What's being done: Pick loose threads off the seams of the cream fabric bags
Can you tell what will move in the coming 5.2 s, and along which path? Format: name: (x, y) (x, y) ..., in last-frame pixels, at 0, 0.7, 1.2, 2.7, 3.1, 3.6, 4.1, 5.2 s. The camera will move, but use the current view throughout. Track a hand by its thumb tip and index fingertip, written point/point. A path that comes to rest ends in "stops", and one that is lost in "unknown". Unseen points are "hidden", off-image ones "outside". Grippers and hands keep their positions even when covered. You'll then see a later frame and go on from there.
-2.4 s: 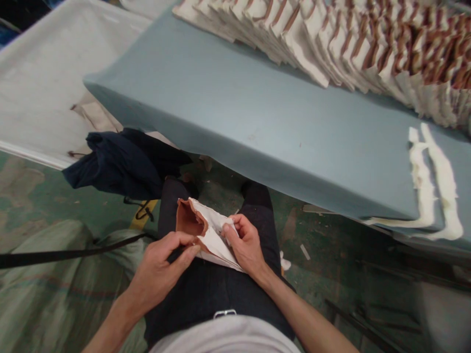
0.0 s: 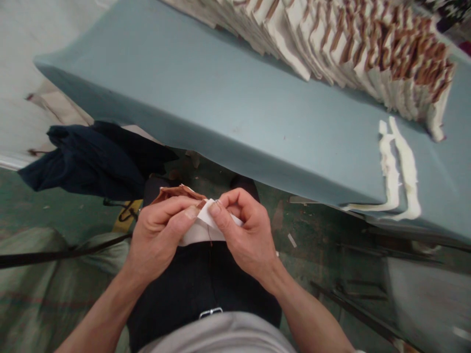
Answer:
cream fabric bag with brown lining: (200, 220) (196, 219) (197, 216) (188, 218) (200, 222) (194, 252) (197, 251) (198, 259)
left hand: (193, 209)/(205, 213) (190, 202)/(205, 214) (204, 214)/(207, 211) (192, 220)/(188, 224) (191, 218)/(187, 222) (180, 237)/(178, 252) (179, 238)/(175, 252) (188, 248)/(167, 258)
right hand: (206, 206)/(216, 215) (202, 206)/(212, 215) (203, 206)/(212, 215) (197, 236)/(201, 239) (244, 249)/(243, 252) (191, 235)/(179, 232) (186, 240)/(180, 236) (200, 237)/(195, 243)

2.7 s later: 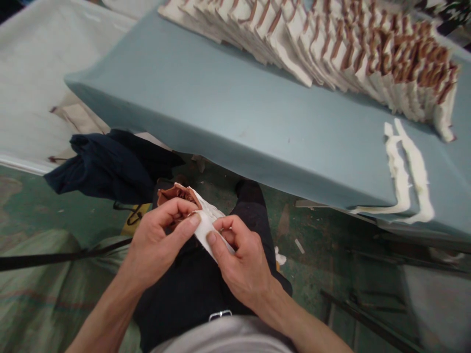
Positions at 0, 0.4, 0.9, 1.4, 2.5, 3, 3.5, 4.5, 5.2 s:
cream fabric bag with brown lining: (199, 216) (211, 218) (207, 245) (208, 245) (209, 253) (207, 257) (207, 253) (215, 239) (219, 240)
left hand: (203, 217)/(199, 222) (203, 214)/(198, 219) (194, 231)/(192, 245) (191, 233)/(188, 246) (200, 243)/(181, 251) (200, 242)/(176, 244) (203, 233)/(182, 242) (198, 231)/(201, 236) (205, 231)/(219, 232)
right hand: (207, 233)/(211, 237) (252, 245)/(252, 248) (204, 229)/(193, 225) (199, 234)/(193, 231) (211, 232)/(206, 238) (199, 235)/(200, 236) (206, 226)/(211, 234) (209, 235)/(215, 232) (212, 233)/(220, 230)

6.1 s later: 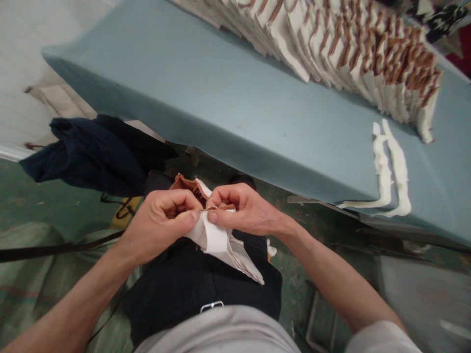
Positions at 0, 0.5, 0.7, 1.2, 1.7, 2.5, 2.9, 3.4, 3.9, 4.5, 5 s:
cream fabric bag with brown lining: (216, 232) (218, 234) (220, 235) (219, 233) (219, 230) (219, 230) (217, 231) (225, 235) (226, 247) (215, 241) (211, 254)
left hand: (199, 217)/(196, 227) (205, 213)/(204, 223) (207, 213)/(209, 225) (206, 215)/(210, 226) (205, 217)/(215, 224) (201, 228)/(215, 222) (217, 223)/(199, 239) (222, 219)/(200, 242) (208, 215)/(180, 237) (209, 237)/(192, 255) (212, 270)/(190, 293)
right hand: (200, 231)/(212, 217) (200, 223)/(218, 214) (200, 225)/(220, 216) (216, 226)/(227, 222) (220, 221)/(225, 223) (225, 227)/(227, 227) (222, 228)/(222, 236) (214, 232)/(243, 235) (217, 222)/(229, 233) (226, 231)/(231, 248) (223, 283)/(234, 271)

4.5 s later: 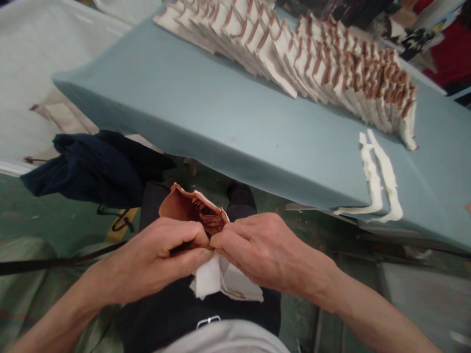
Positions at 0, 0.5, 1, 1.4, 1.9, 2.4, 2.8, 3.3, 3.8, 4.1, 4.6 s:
cream fabric bag with brown lining: (210, 251) (206, 265) (218, 266) (235, 239) (237, 237) (232, 233) (225, 228) (221, 232) (208, 233) (201, 236) (204, 248)
left hand: (204, 248)/(188, 266) (207, 281)/(185, 304) (203, 297)/(164, 317) (200, 214)/(191, 208) (220, 197)/(228, 210) (216, 195)/(207, 219) (215, 196)/(219, 215) (218, 203)/(211, 232) (218, 224)/(207, 243) (206, 207)/(203, 227) (220, 145)/(213, 207)
right hand: (220, 242)/(226, 258) (216, 292)/(228, 281) (230, 217)/(219, 226) (275, 212)/(263, 220) (261, 203)/(254, 209) (221, 210)/(240, 209) (230, 202)/(237, 203) (220, 216)/(237, 212) (205, 242)/(225, 217) (199, 225)/(219, 205) (211, 205)/(243, 199)

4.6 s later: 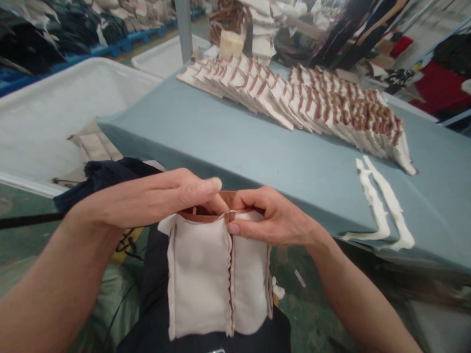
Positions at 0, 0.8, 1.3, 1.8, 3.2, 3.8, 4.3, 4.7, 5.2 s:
cream fabric bag with brown lining: (217, 267) (229, 262) (227, 257) (233, 271) (227, 260) (219, 267) (221, 272) (226, 270) (243, 280)
left hand: (232, 187)/(224, 231) (221, 214)/(222, 226) (213, 224)/(212, 232) (208, 237)/(212, 244) (220, 225)/(227, 226) (222, 223)/(216, 235) (235, 232)/(207, 244) (224, 233)/(201, 258) (241, 267)/(208, 282)
right hand: (223, 230)/(248, 225) (225, 228)/(248, 223) (230, 223)/(233, 227) (227, 243)/(248, 241) (250, 227)/(244, 241) (238, 232)/(232, 245) (243, 233)/(242, 248) (250, 211)/(260, 230) (225, 211)/(231, 227)

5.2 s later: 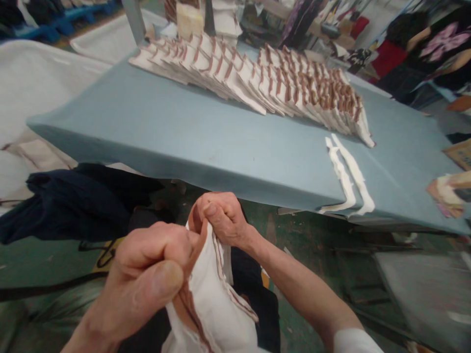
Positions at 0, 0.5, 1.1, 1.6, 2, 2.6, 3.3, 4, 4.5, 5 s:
cream fabric bag with brown lining: (208, 282) (180, 264) (215, 260) (208, 268) (194, 265) (184, 274) (183, 275) (197, 263) (197, 267) (195, 269)
left hand: (180, 279)/(160, 298) (124, 204)/(120, 243) (196, 213)/(197, 217) (196, 216)/(195, 225) (189, 216)/(189, 229) (184, 230)/(188, 234) (168, 233)/(167, 249) (163, 240)/(191, 226) (171, 228)/(184, 224) (180, 233)/(166, 252)
right hand: (189, 211)/(204, 225) (216, 215)/(221, 217) (191, 230)/(217, 226) (192, 216)/(212, 216) (185, 226)/(210, 220) (190, 224)/(206, 231) (188, 230)/(194, 234) (182, 233)/(197, 230) (191, 231)/(200, 231) (196, 234)/(198, 241)

